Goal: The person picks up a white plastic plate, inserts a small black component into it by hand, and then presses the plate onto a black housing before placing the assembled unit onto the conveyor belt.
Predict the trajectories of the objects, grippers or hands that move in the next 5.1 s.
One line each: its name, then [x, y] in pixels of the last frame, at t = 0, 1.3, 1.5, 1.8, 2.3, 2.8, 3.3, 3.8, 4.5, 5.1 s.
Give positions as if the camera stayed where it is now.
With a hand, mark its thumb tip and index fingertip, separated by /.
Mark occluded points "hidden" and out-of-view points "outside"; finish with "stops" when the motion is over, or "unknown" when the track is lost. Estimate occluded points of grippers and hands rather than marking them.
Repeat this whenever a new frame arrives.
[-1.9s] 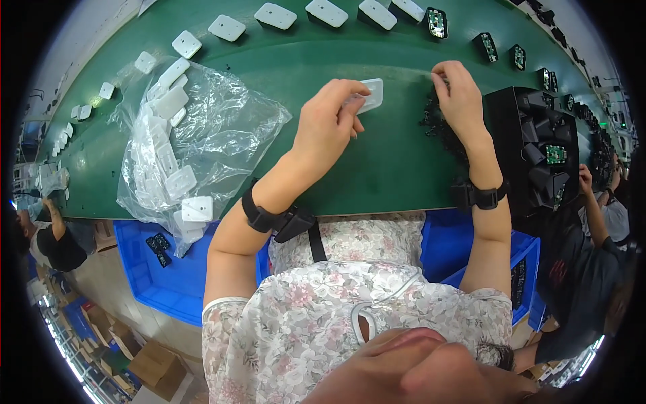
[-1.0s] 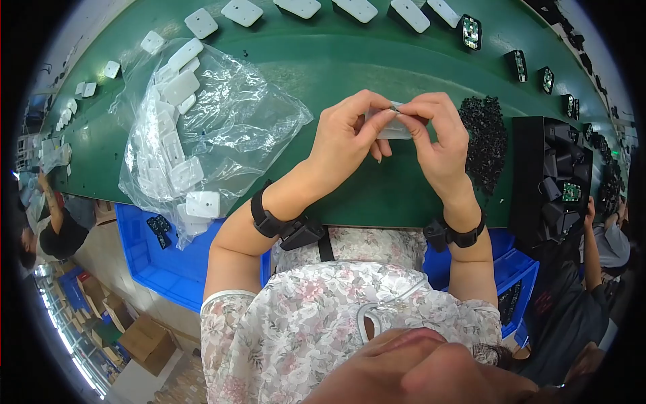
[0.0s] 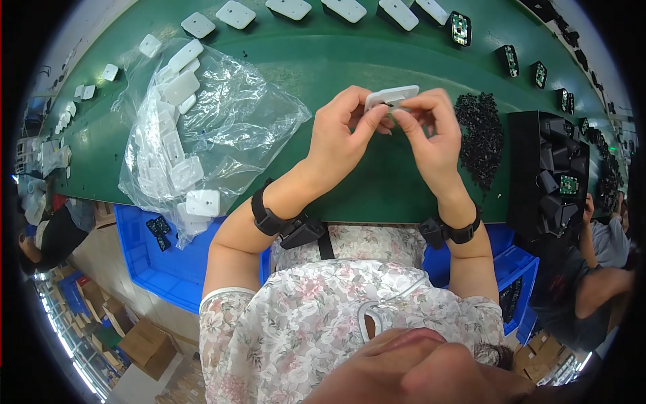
white plastic plate: [392, 97] [340, 98] [360, 101] [364, 107] hidden hidden hidden [370, 84] [468, 41] [448, 36]
black housing with circuit board: [459, 28] [454, 36] [428, 94] [410, 103] [362, 108] [360, 114] [346, 129] [406, 80] [458, 43] [438, 42]
small black component: [389, 103] [341, 95] [359, 99] [366, 106] hidden hidden hidden hidden hidden hidden
left hand: [382, 108]/[381, 107] [345, 97]/[338, 75] [352, 117]/[359, 85] [345, 114]/[365, 85] [317, 126]/[353, 99] [315, 131]/[351, 107] [341, 139]/[351, 109] [361, 103]/[367, 101] [186, 159]/[187, 151] [178, 95]/[182, 77]
right hand: [396, 113]/[406, 103] [441, 37]/[457, 21] [421, 98]/[432, 72] [416, 111]/[416, 87] [376, 116]/[367, 95] [377, 128]/[366, 105] [363, 133]/[361, 110] [392, 105]/[400, 65] [471, 34]/[467, 29] [498, 72]/[497, 59]

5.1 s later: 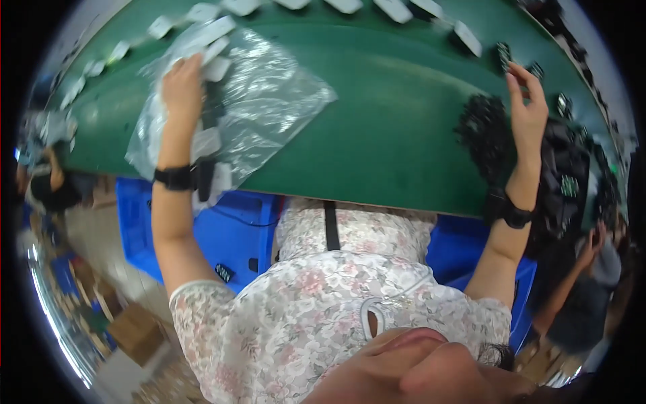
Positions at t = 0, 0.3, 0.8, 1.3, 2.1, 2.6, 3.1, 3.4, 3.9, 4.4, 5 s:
white plastic plate: [215, 30] [264, 44] [414, 95] [409, 96] [412, 96] [413, 93] [413, 100] [404, 94] [343, 85] [361, 75] [388, 104]
black housing with circuit board: hidden hidden hidden hidden hidden hidden hidden hidden [570, 158] [466, 127] [419, 125]
small black component: hidden hidden hidden [414, 93] [409, 100] [406, 99] [404, 103] [401, 89] [382, 80] [365, 72] [392, 104]
left hand: [195, 71]/[201, 53] [246, 61]/[251, 42] [404, 95]/[410, 81] [399, 95]/[411, 85] [394, 98]/[401, 96] [404, 102]/[403, 99] [402, 104]/[402, 102] [386, 87]/[397, 76] [353, 70]/[338, 55] [354, 92]/[362, 60] [367, 105]/[391, 75]
right hand: [511, 75]/[510, 63] [489, 109]/[491, 104] [464, 106]/[470, 102] [421, 95]/[418, 86] [419, 108]/[425, 107] [412, 105]/[416, 105] [413, 108]/[421, 101] [417, 97]/[423, 88] [565, 160]/[575, 152] [497, 135]/[499, 125] [425, 146]/[425, 117]

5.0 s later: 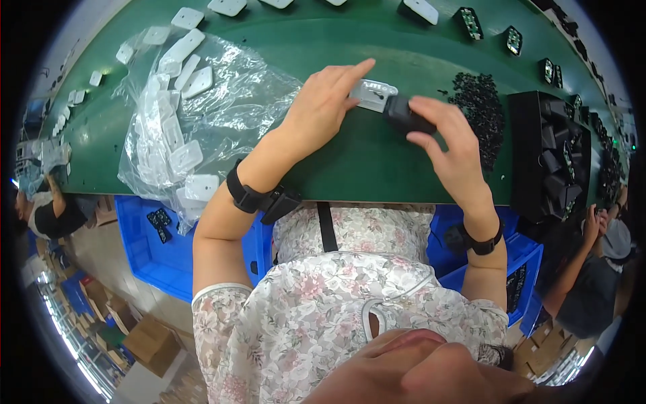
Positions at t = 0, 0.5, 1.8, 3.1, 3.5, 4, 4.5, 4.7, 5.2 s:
white plastic plate: [372, 95] hidden outside outside stops
white plastic plate: hidden hidden hidden [291, 51] [380, 86] [390, 86] [391, 84] [393, 87] [395, 93]
black housing with circuit board: [409, 114] [379, 97] [441, 13] hidden [414, 1] stops
small black component: hidden hidden hidden hidden [425, 86] [391, 92] [386, 92] [386, 95] [368, 86]
left hand: [350, 99]/[371, 64] [333, 104]/[368, 81] [303, 78]/[305, 58] [262, 56]/[264, 43] [381, 94]/[381, 76] [377, 92]/[387, 84] [379, 96]/[380, 87] [383, 97]/[382, 94] [383, 97]/[385, 98]
right hand: [415, 136]/[412, 107] [389, 111]/[383, 86] outside [441, 93]/[444, 88] [428, 88]/[428, 82] [397, 94]/[398, 92] [397, 98]/[402, 96] [395, 99]/[401, 97] [395, 101]/[408, 91]

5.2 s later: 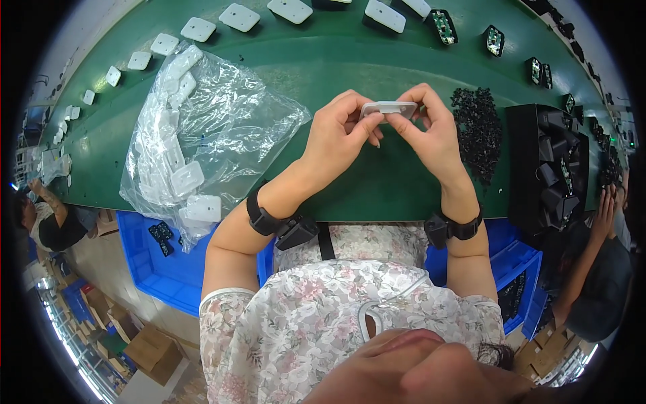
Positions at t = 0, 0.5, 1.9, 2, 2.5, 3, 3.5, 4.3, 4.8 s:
white plastic plate: [389, 109] [352, 97] hidden hidden [357, 93] [451, 26] [458, 29] [441, 24] [441, 24]
white plastic plate: hidden hidden hidden hidden hidden hidden hidden [294, 81] [384, 107]
black housing with circuit board: [442, 27] [441, 30] [353, 110] [354, 110] [349, 73] [441, 23] [446, 33] [431, 31] [431, 31]
small black component: [362, 101] [347, 93] hidden hidden hidden hidden hidden hidden hidden
left hand: [377, 113]/[379, 113] [327, 83]/[331, 80] [321, 125]/[354, 98] [325, 128]/[355, 101] [366, 93]/[358, 89] [178, 121]/[176, 103] [175, 92]/[168, 83] [283, 81]/[278, 77] [372, 95]/[387, 81]
right hand: [388, 116]/[402, 106] [427, 44]/[453, 24] [375, 124]/[367, 98] [378, 125]/[366, 100] [384, 96]/[384, 68] [459, 25]/[457, 16] [455, 24]/[450, 18] [460, 102]/[469, 103] [440, 85]/[437, 78]

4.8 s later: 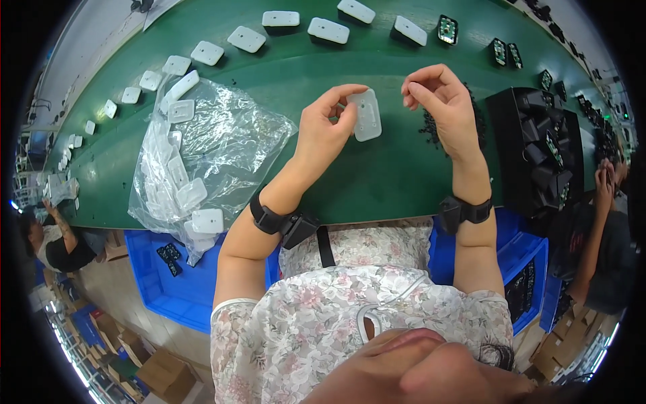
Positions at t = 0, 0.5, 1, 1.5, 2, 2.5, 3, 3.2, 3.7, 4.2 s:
white plastic plate: [365, 114] [370, 115] [370, 105] [375, 103] [371, 102] [376, 118] [325, 107] [321, 108] [338, 104] [341, 129]
black housing with circuit board: hidden hidden hidden hidden hidden hidden hidden [516, 95] [486, 76] [375, 133]
small black component: [406, 95] [380, 109] [372, 107] [370, 109] [366, 107] [341, 103] [323, 100] [319, 103] [336, 102] [347, 128]
left hand: [353, 105]/[365, 90] [367, 120]/[375, 104] [363, 113]/[363, 98] [368, 114]/[368, 112] [363, 112]/[362, 111] [365, 121]/[367, 116] [309, 87]/[312, 89] [313, 84]/[310, 76] [327, 121]/[325, 87] [325, 138]/[335, 103]
right hand: [412, 85]/[409, 79] [384, 113]/[382, 100] [383, 114]/[386, 106] [378, 115]/[382, 110] [373, 116]/[382, 110] [376, 125]/[382, 112] [508, 86]/[500, 59] [530, 99]/[522, 83] [495, 84]/[501, 65] [391, 146]/[381, 123]

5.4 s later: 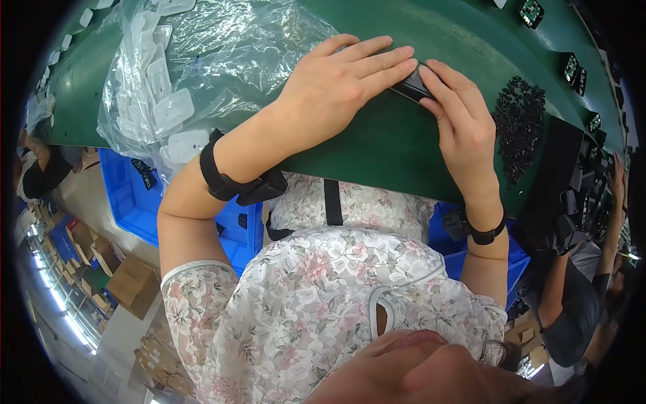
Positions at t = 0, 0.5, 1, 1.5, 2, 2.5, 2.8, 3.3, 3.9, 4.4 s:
black housing with circuit board: [412, 83] [441, 78] hidden hidden [559, 12] [513, 14] stops
clear plastic bag of white plates: [202, 71] [202, 71] [202, 71] [202, 71] [202, 71] [202, 71] [202, 71] [214, 57] [209, 40] [228, 38]
left hand: [370, 82]/[409, 62] [394, 72]/[407, 44] [436, 58]/[424, 26] [432, 61]/[432, 44] [434, 76]/[435, 61] [450, 96]/[448, 76] [234, 71]/[221, 68] [168, 113]/[156, 119] [147, 98]/[145, 101] outside
right hand: [433, 98]/[426, 71] [438, 73]/[438, 43] outside unknown

